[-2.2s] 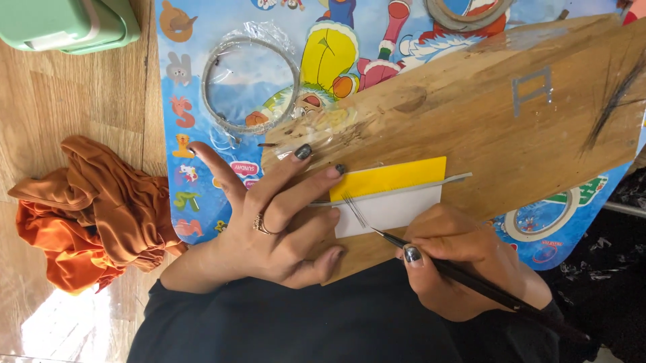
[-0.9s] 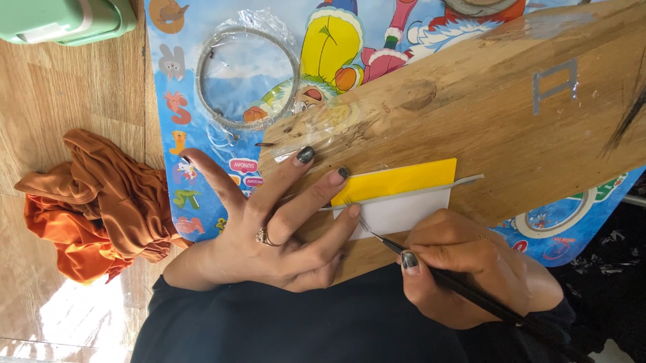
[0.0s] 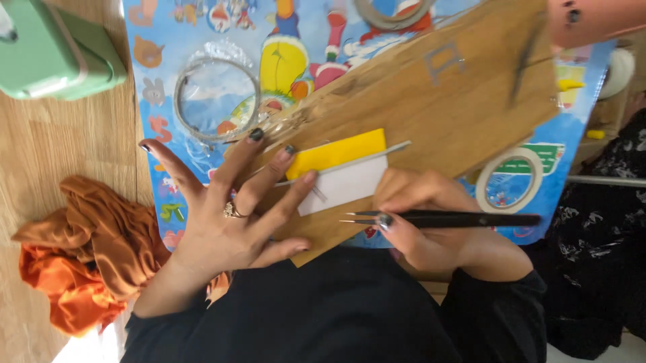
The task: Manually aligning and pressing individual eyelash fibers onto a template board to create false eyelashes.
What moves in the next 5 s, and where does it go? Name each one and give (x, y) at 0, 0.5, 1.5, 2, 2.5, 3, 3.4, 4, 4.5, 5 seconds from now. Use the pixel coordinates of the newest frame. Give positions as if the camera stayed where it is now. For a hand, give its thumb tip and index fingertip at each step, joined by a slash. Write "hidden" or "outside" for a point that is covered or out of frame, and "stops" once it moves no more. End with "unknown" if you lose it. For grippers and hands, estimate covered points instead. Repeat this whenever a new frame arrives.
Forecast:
black tweezers: (442, 219) (444, 236) (452, 222) (636, 167) (635, 128) (617, 129) outside (606, 116) (580, 101) (588, 87)
left hand: (318, 240)/(315, 174) (303, 236)/(304, 187) (251, 226)/(224, 147) (201, 30)/(244, 7) (236, 42)/(252, 32) (248, 51)/(261, 40) (231, 60)/(239, 50) (320, 227)/(313, 115) (316, 234)/(319, 128) (319, 240)/(311, 129)
right hand: (384, 220)/(393, 207) (396, 233)/(408, 230) (428, 189)/(451, 203) (594, 127)/(609, 117) (566, 95)/(584, 88) (557, 99)/(572, 96) (601, 113)/(610, 118) (518, 86)/(523, 98) (504, 75)/(510, 87) (504, 70)/(511, 82)

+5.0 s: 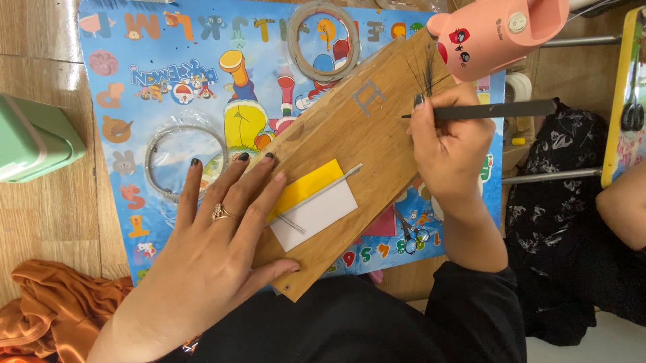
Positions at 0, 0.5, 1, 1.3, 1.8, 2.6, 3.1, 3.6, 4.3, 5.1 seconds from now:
black tweezers: (479, 111) (476, 115) (487, 118) (476, 116) (465, 121) (408, 225) (396, 231) (396, 232) (397, 233) (544, 198)
left hand: (300, 269)/(278, 173) (299, 256)/(271, 185) (298, 250)/(267, 190) (300, 249)/(267, 192) (298, 252)/(270, 196) (294, 241)/(251, 219) (293, 239)/(261, 220) (294, 236)/(281, 214) (294, 240)/(284, 210) (308, 251)/(246, 205)
right hand: (421, 105)/(428, 114) (417, 111)/(428, 104) (426, 111)/(435, 118) (418, 111)/(426, 119) (409, 114)/(417, 121) (349, 221)/(347, 228) (337, 232)/(336, 241) (334, 236)/(337, 242) (332, 238)/(342, 246) (545, 202)/(544, 195)

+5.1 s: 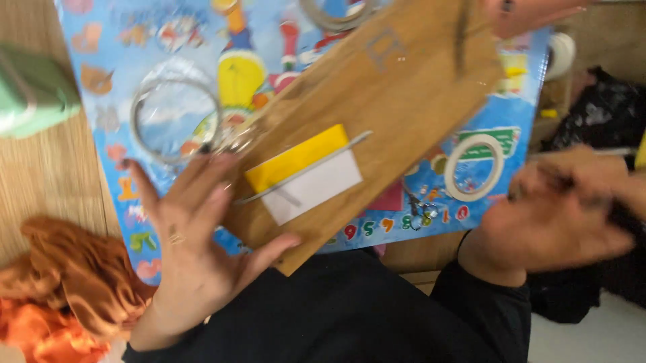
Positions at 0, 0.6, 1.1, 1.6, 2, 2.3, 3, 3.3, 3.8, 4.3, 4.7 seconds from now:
black tweezers: (575, 188) (545, 129) (578, 123) (521, 103) (512, 103) (525, 95) (533, 84) (468, 208) (407, 232) (400, 239) (401, 239)
left hand: (302, 230)/(228, 180) (209, 226)/(164, 198) (202, 218)/(165, 197) (211, 213)/(187, 195) (217, 212)/(199, 194) (220, 212)/(204, 194) (287, 250)/(243, 208) (289, 228)/(245, 190) (284, 220)/(246, 194) (285, 220)/(256, 201) (284, 220)/(269, 199)
right hand: (576, 192)/(576, 184) (490, 115)/(512, 99) (515, 114)/(529, 108) (456, 90)/(469, 84) (446, 96)/(457, 92) (451, 94)/(458, 94) (452, 80)/(457, 77) (391, 194)/(403, 185) (344, 222)/(344, 217) (338, 231)/(338, 223) (340, 230)/(339, 223)

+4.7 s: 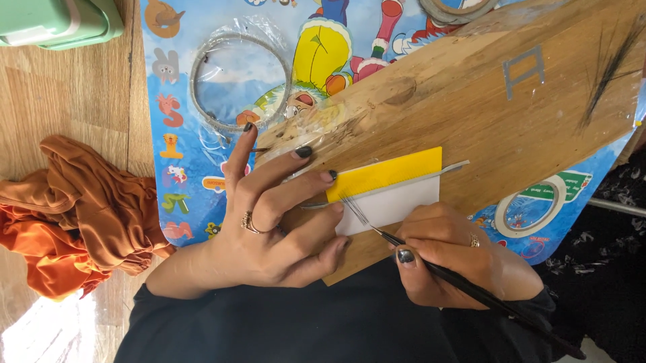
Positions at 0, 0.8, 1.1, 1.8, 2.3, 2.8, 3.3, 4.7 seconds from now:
black tweezers: (474, 291) (472, 293) (471, 295) (517, 319) outside outside outside outside
left hand: (343, 232)/(338, 209) (345, 229)/(354, 203) (345, 230)/(353, 206) (358, 293)/(364, 191) (356, 292)/(354, 190) (349, 268)/(337, 188) (346, 257)/(334, 184) (346, 242)/(340, 188)
right hand: (399, 256)/(401, 249) (397, 256)/(400, 252) (398, 259)/(401, 254) (430, 281)/(449, 276) (632, 234)/outside (614, 175)/(644, 175) (626, 179)/outside (600, 203)/(623, 207)

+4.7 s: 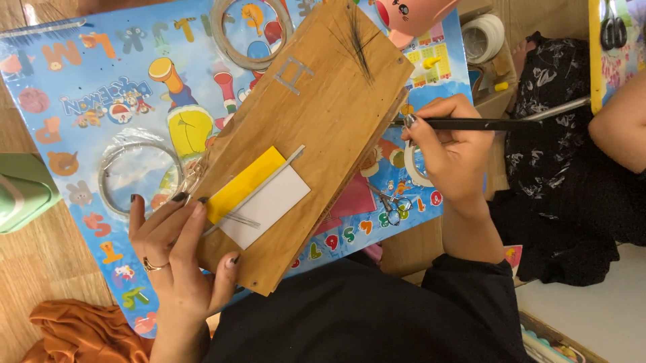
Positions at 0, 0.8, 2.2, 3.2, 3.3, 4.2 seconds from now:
black tweezers: (466, 124) (396, 73) (399, 142) (335, 198) (330, 198) (337, 201)
left hand: (236, 246)/(205, 209) (242, 247)/(210, 211) (244, 246)/(200, 229) (242, 242)/(227, 228) (243, 242)/(230, 225) (244, 245)/(238, 218)
right hand: (414, 126)/(425, 121) (344, 92)/(350, 89) (338, 155)/(350, 144) (284, 222)/(282, 227) (280, 222)/(278, 222) (281, 229)/(295, 235)

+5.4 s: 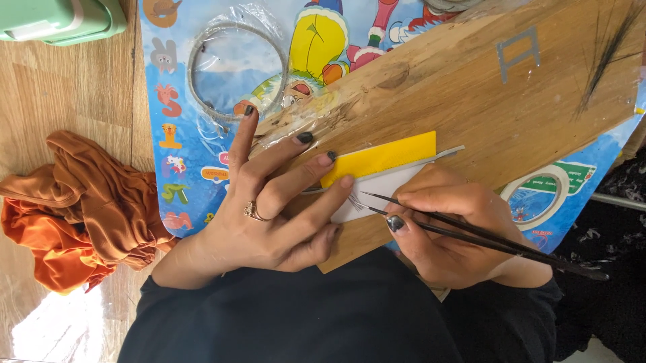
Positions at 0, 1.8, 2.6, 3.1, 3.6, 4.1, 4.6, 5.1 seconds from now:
black tweezers: (485, 239) outside outside outside outside outside outside outside
left hand: (334, 218)/(348, 181) (210, 166)/(189, 119) (252, 149)/(244, 139) (260, 154)/(252, 143) (257, 151)/(257, 145) (262, 150)/(256, 144) (261, 149)/(257, 142) (254, 152)/(256, 151)
right hand: (400, 230)/(392, 212) outside (629, 117)/outside (597, 92)/(617, 97) (597, 90)/(630, 77) (586, 73)/(630, 55) (581, 101)/(612, 91) (588, 112)/(605, 117)

